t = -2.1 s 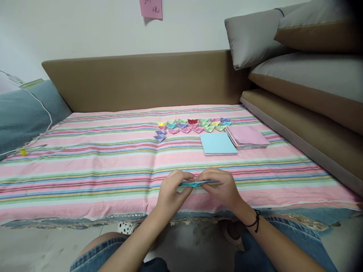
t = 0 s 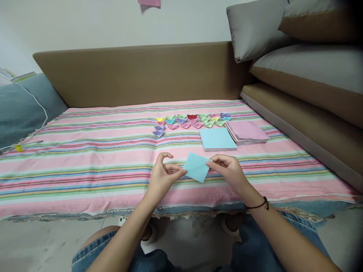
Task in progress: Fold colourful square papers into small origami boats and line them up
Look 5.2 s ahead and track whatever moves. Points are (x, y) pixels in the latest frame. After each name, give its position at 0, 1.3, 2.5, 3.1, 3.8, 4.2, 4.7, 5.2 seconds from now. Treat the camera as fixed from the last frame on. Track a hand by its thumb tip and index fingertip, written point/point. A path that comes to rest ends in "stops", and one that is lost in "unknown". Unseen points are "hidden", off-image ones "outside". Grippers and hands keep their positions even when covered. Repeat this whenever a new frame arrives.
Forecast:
light blue folded origami paper: (196, 167) (186, 179) (192, 171) (192, 177) (193, 184) stops
left hand: (187, 170)/(173, 159) (187, 169)/(184, 174) (185, 168)/(184, 173) (185, 170)/(182, 169) (187, 194)/(190, 184) (187, 186)/(191, 185) (187, 183)/(191, 184) (184, 187)/(192, 179)
right hand: (207, 163)/(208, 166) (195, 175)/(196, 180) (191, 179)/(192, 171) (199, 172)/(199, 161) (202, 191)/(197, 181) (201, 193)/(197, 181) (202, 185)/(198, 185) (198, 176)/(199, 181)

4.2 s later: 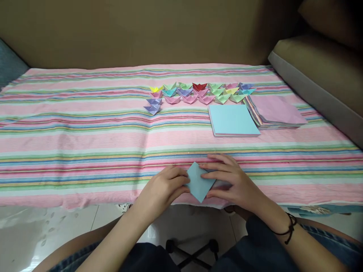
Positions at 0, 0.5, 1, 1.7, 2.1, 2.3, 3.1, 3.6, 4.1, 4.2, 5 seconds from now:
left hand: (188, 187)/(194, 183) (188, 183)/(193, 182) (184, 188)/(196, 178) (211, 205)/(199, 177) (212, 206)/(200, 177) (212, 206)/(199, 177) (214, 207)/(199, 177) (213, 205)/(202, 176) (213, 207)/(204, 178) (213, 206)/(204, 178) (209, 208)/(202, 178)
right hand: (207, 194)/(201, 178) (208, 185)/(203, 183) (203, 171)/(204, 178) (203, 168)/(198, 163) (204, 169)/(198, 162) (204, 169)/(198, 162) (204, 172)/(199, 163) (210, 173)/(202, 164) (211, 172)/(203, 162) (215, 173)/(205, 162) (214, 173)/(206, 162)

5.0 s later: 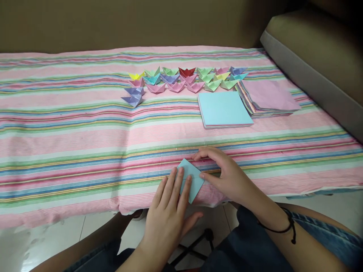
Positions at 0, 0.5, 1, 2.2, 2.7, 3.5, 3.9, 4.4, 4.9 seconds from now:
light blue folded origami paper: (188, 180) (187, 181) (188, 181) (188, 182) (188, 185) (194, 170) (190, 186) (190, 191) (188, 182)
left hand: (201, 209)/(192, 178) (178, 206)/(172, 181) (198, 208)/(187, 182) (171, 197)/(171, 187) (178, 200)/(181, 182) (199, 205)/(183, 158) (185, 186)/(178, 162) (188, 187)/(179, 167) (193, 188)/(181, 165)
right hand: (205, 171)/(195, 160) (204, 172)/(196, 162) (196, 175)/(188, 170) (206, 174)/(192, 170) (199, 197)/(187, 182) (211, 161)/(205, 162) (202, 175)/(194, 159) (193, 181)/(197, 169) (191, 183)/(196, 165)

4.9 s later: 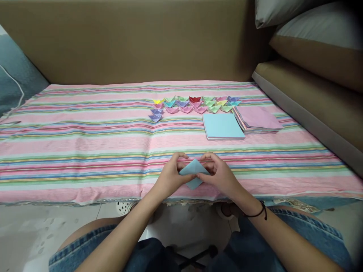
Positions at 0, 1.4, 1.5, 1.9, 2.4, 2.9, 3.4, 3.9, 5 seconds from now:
left hand: (198, 176)/(190, 161) (189, 187)/(194, 175) (190, 185)/(194, 175) (193, 188)/(194, 176) (196, 180)/(193, 174) (181, 170)/(181, 174) (198, 188)/(199, 172) (205, 192)/(198, 170) unknown
right hand: (197, 174)/(201, 162) (205, 178)/(198, 176) (203, 180)/(198, 176) (203, 177)/(199, 177) (202, 174)/(201, 177) (201, 165)/(205, 172) (200, 164)/(206, 171) (201, 164)/(205, 170) (202, 169)/(204, 162)

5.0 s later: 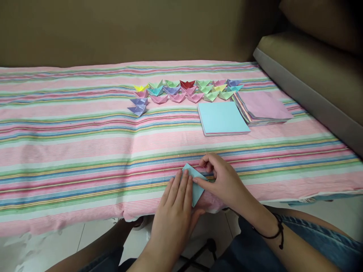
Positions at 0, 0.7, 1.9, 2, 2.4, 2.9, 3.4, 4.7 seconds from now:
right hand: (200, 176)/(201, 169) (206, 170)/(205, 165) (202, 175)/(190, 171) (201, 175)/(191, 171) (193, 178)/(191, 172) (195, 178)/(193, 170) (208, 180)/(198, 172) (198, 189)/(202, 166)

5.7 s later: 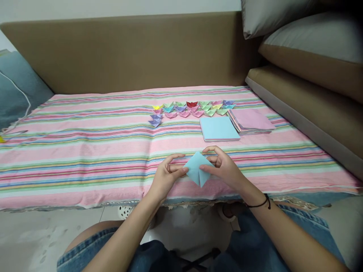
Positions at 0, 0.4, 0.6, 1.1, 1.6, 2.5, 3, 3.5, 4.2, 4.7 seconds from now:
left hand: (190, 167)/(184, 155) (190, 177)/(199, 172) (192, 175)/(194, 173) (193, 169)/(188, 171) (194, 169)/(185, 172) (195, 170)/(191, 163) (194, 169)/(191, 161) (193, 170)/(191, 162) (197, 171)/(185, 158) (195, 170)/(183, 158)
right hand: (202, 166)/(207, 153) (205, 166)/(209, 157) (202, 170)/(199, 165) (199, 171)/(197, 164) (196, 169)/(197, 166) (199, 163)/(199, 168) (199, 163)/(201, 169) (199, 164)/(199, 169) (198, 163)/(200, 170) (198, 163)/(205, 171)

